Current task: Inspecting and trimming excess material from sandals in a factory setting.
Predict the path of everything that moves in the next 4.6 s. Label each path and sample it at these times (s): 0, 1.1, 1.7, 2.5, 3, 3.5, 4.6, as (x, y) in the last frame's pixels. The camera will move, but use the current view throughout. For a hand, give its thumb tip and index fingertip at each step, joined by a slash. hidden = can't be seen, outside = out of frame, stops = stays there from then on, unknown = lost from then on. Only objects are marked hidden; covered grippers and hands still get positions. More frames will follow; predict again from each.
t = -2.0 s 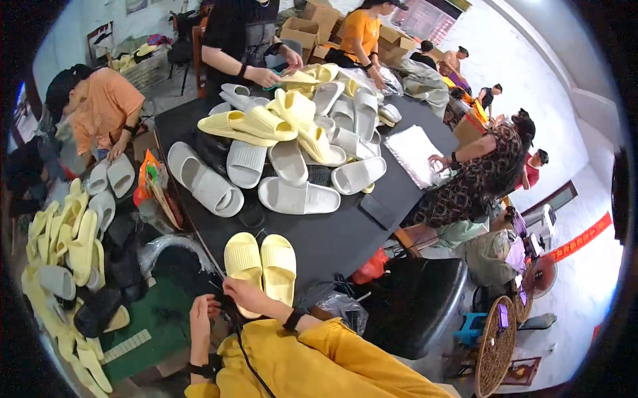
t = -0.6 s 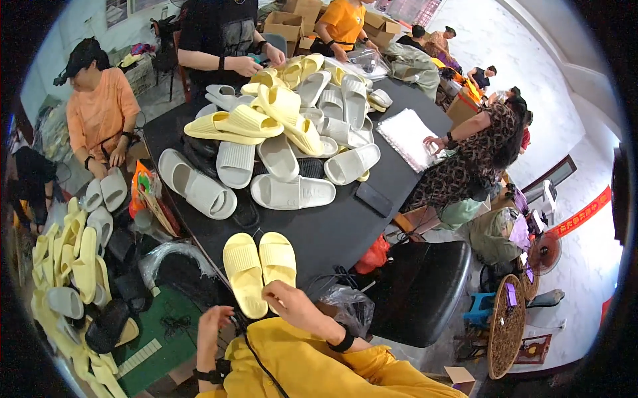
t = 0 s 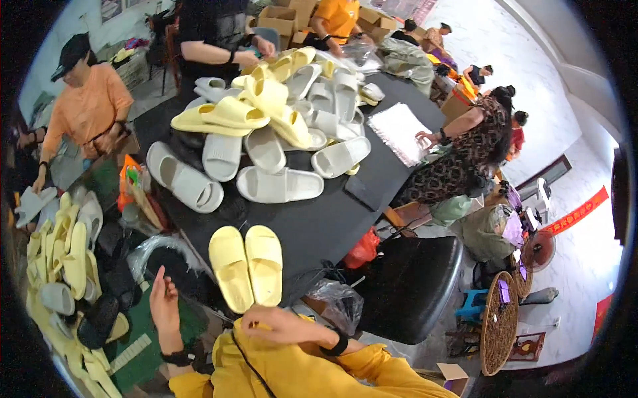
yellow slide sandal (first pair, right foot): (264, 265) (268, 260) (268, 260) (258, 276) stops
thin clear plastic tie: (245, 321) hidden hidden (262, 240) (251, 237) (248, 233) (247, 247)
left hand: (161, 278)/(163, 267) (257, 282)/(240, 258) (256, 275)/(249, 259) (251, 271)/(242, 264) (254, 272)/(244, 266) (253, 272)/(244, 266) (244, 251)/(243, 245)
right hand: (249, 332)/(249, 330) (259, 278)/(265, 257) (244, 266)/(258, 261) (261, 247)/(259, 245) (252, 235)/(255, 233) (248, 232)/(249, 229) (250, 251)/(249, 249)

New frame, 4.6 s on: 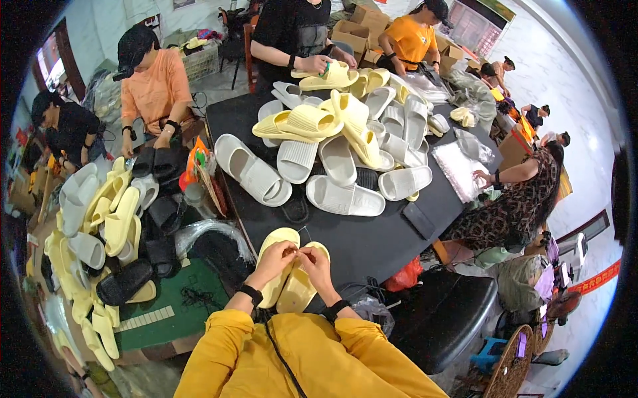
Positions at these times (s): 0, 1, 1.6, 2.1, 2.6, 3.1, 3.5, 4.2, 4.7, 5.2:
yellow slide sandal (second pair, left foot): (313, 120) (313, 120) (313, 120) (313, 120) (313, 120) (313, 120) (313, 120) (313, 120) (313, 134) (331, 184)
yellow slide sandal (second pair, right foot): (278, 126) (278, 126) (278, 126) (278, 126) (278, 126) (278, 126) (278, 126) (278, 126) (278, 121) (302, 149)
thin clear plastic tie: (298, 250) (297, 251) (298, 252) (297, 253) (296, 254) (297, 251) (312, 243) hidden hidden hidden
left hand: (295, 253)/(295, 247) (293, 253)/(293, 252) (294, 253)/(293, 251) (295, 253)/(294, 253) (293, 254)/(291, 254) (294, 253)/(293, 252) (282, 268)/(283, 264) (299, 276)/(290, 267) (301, 273)/(293, 265) (290, 274)/(286, 273)
right hand: (300, 254)/(299, 252) (301, 253)/(302, 251) (302, 254)/(302, 251) (301, 254)/(302, 252) (298, 256)/(301, 253) (301, 253)/(301, 252) (318, 247)/(319, 246) (335, 159)/(332, 161) (327, 151)/(325, 144) (344, 221)/(343, 208)

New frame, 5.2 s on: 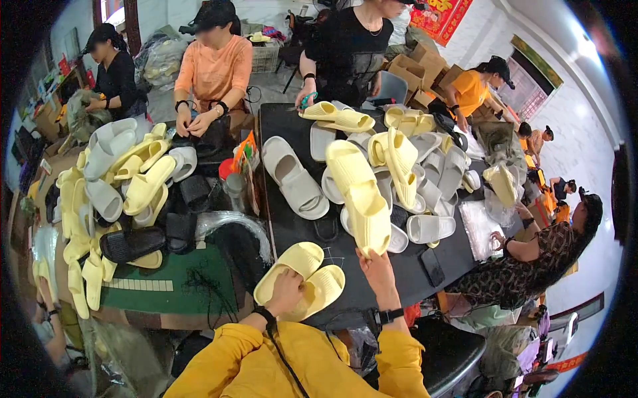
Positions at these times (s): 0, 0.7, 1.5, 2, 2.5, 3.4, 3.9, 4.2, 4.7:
yellow slide sandal (first pair, left foot): (289, 271) (192, 279) (135, 318) (76, 280) stops
yellow slide sandal (first pair, right foot): (316, 293) (222, 294) (159, 315) (97, 270) stops
yellow slide sandal (second pair, left foot): (368, 214) (294, 287) (297, 289) (304, 291) (305, 281) (301, 294) (304, 299) (302, 290) (294, 284)
yellow slide sandal (second pair, right foot): (350, 173) (303, 248) (303, 248) (311, 250) (333, 253) (340, 276) (360, 279) (351, 282) (347, 284)
left hand: (303, 286)/(299, 284) (203, 295)/(202, 291) (136, 316)/(139, 318) (129, 275)/(126, 268) (292, 304)/(289, 272) (300, 306)/(311, 290) (302, 306)/(295, 299) (303, 287)/(309, 281) (284, 281)/(287, 256)
right hand: (370, 251)/(371, 239) (321, 317)/(315, 316) (310, 292)/(310, 268) (317, 280)/(325, 259) (330, 264)/(351, 251) (334, 286)/(359, 266) (367, 284)/(390, 272) (357, 289)/(373, 267) (359, 293)/(378, 275)

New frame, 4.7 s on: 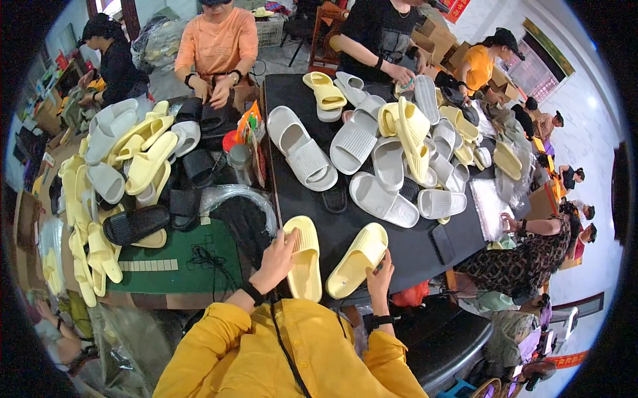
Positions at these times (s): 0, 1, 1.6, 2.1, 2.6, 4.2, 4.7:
yellow slide sandal (second pair, right foot): (357, 260) (336, 257) (337, 258) (334, 257) stops
thin clear plastic tie: hidden hidden hidden (270, 224) (262, 225) (302, 278) (303, 277)
left hand: (292, 256)/(295, 229) (274, 236)/(274, 227) (260, 212)/(260, 205) (270, 226)/(269, 218) (261, 226)/(262, 218) (300, 293)/(302, 292) (290, 275)/(298, 275)
right hand: (368, 270)/(389, 251) (344, 273)/(360, 250) (344, 274)/(360, 250) (342, 273)/(359, 250) (343, 272)/(359, 248) (304, 279)/(296, 270) (322, 283)/(316, 280)

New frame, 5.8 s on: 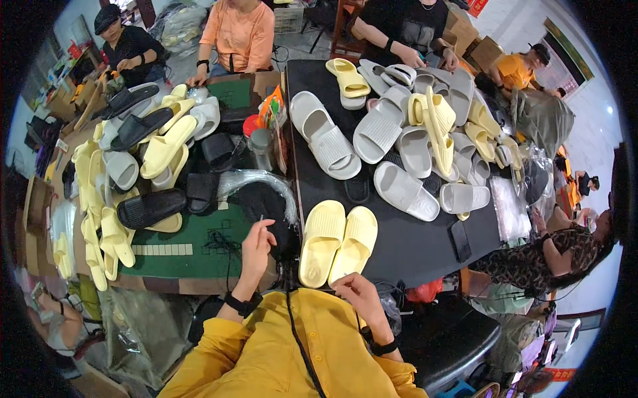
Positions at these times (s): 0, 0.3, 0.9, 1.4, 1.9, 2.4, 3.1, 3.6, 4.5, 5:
thin clear plastic tie: (263, 219) (324, 271) (337, 268) (336, 265) (345, 255) (338, 244) (342, 226) (345, 213) (349, 216) (344, 220)
left hand: (266, 228)/(273, 223) (308, 260)/(309, 267) (324, 270)/(328, 268) (312, 267)/(321, 261) (335, 260)/(331, 239) (339, 260)/(334, 239) (339, 248)/(332, 246) (341, 250)/(327, 254) (341, 251)/(329, 251) (339, 233)/(344, 221)
right hand: (339, 287)/(338, 286) (349, 278)/(348, 274) (347, 266)/(347, 265) (355, 263)/(355, 262) (354, 260)/(354, 255) (336, 243)/(336, 241) (337, 249)/(341, 244) (346, 212)/(354, 210) (351, 210)/(351, 209) (348, 222)/(348, 219)

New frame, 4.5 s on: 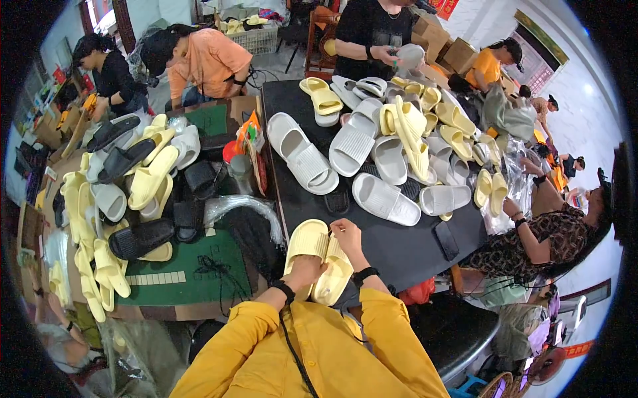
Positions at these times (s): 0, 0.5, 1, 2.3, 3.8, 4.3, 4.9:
yellow slide sandal (second pair, left foot): (305, 256) (304, 256) (303, 256) (303, 257) (306, 249) (249, 223) (193, 293)
yellow slide sandal (second pair, right foot): (335, 270) (335, 264) (335, 264) (334, 265) (340, 264) (295, 243) (220, 288)
thin clear plastic tie: (332, 231) (327, 235) (327, 236) (327, 238) (325, 240) (317, 215) hidden
left hand: (328, 265)/(316, 266) (323, 248)/(326, 236) (325, 238)/(326, 233) (324, 238)/(324, 236) (317, 287)/(324, 266) (270, 267)/(268, 254) (211, 301)/(210, 301)
right hand: (333, 225)/(334, 224) (331, 236)/(331, 234) (329, 238)/(330, 235) (331, 237)/(331, 234) (329, 234)/(333, 234) (335, 211)/(334, 212) (332, 184)/(333, 185)

